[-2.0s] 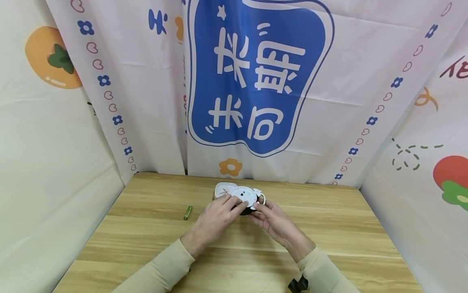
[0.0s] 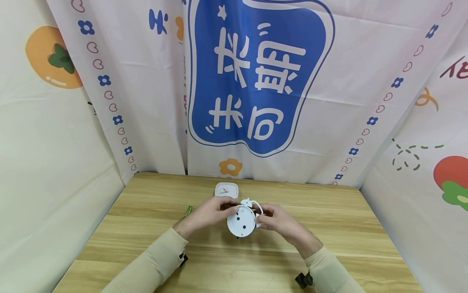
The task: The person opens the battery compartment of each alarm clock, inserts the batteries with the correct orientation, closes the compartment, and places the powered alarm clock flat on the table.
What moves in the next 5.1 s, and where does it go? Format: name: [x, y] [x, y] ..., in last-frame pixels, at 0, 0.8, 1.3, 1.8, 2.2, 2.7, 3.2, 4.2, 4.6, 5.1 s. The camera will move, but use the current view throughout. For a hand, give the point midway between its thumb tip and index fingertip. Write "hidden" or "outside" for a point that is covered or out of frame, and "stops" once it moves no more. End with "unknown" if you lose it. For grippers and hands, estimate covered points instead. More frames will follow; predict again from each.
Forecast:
white round twin-bell alarm clock: [242, 221] [246, 212] [247, 216] [246, 228] stops
small white battery cover: [239, 226] [245, 220] [246, 224] [246, 235] [245, 238] [247, 235] stops
left hand: [234, 206] [231, 203] [231, 206] [231, 207] [234, 212] [234, 211] [233, 209] [234, 227] [230, 232] [229, 232]
right hand: [246, 214] [249, 205] [250, 207] [247, 214] [246, 217] [250, 214] [252, 212] [252, 214] [251, 217] [246, 222]

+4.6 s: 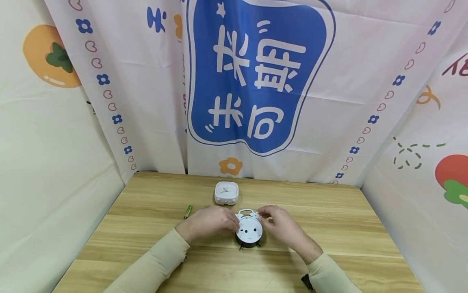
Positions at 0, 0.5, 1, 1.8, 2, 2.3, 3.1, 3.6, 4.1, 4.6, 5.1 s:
small white battery cover: [250, 236] [250, 236] [246, 236] [246, 236] [246, 236] [246, 236] [245, 233] [245, 232] [247, 229] [250, 224] hidden
right hand: [251, 216] [246, 222] [252, 235] [251, 234] [252, 233] [252, 234] [250, 232] [252, 231] [254, 231] [254, 223] [262, 218]

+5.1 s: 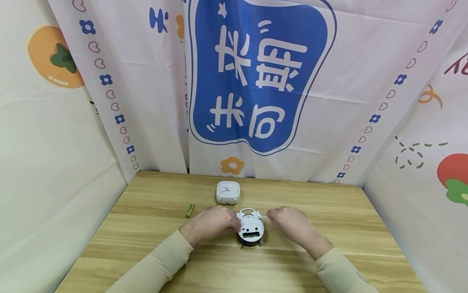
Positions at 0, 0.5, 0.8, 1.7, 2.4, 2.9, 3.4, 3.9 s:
left hand: [232, 231] [233, 232] [233, 232] [233, 232] [232, 232] [232, 229] [226, 215] [212, 201]
right hand: [263, 217] [274, 219] [276, 221] [276, 223] [261, 222] [254, 230] stops

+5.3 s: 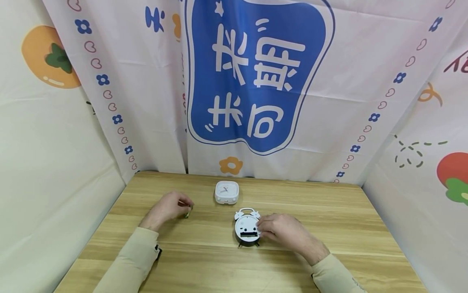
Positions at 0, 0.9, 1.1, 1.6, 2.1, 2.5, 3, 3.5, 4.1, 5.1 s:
green AA battery: [188, 212] [190, 213] [192, 213] [194, 215] [199, 211] [209, 209] [222, 211] [232, 215] [240, 216] [247, 230]
left hand: [185, 207] [184, 210] [184, 211] [185, 214] [190, 211] [199, 209] [211, 212] [222, 216] [232, 221] [239, 233]

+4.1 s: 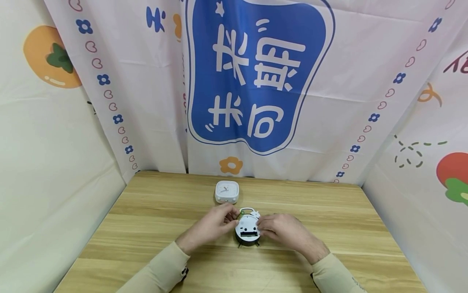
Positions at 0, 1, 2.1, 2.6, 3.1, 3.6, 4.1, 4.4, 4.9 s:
green AA battery: [240, 216] [247, 229] [249, 234] stops
left hand: [233, 220] [239, 232] [235, 230] [231, 227] [230, 231] stops

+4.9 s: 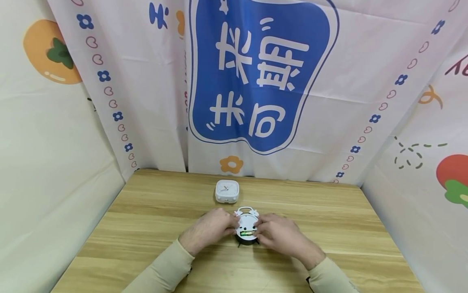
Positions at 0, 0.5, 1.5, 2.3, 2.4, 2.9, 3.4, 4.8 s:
right hand: [249, 235] [250, 235] [265, 220] [271, 227] [272, 228] [274, 228] [275, 225] [266, 218]

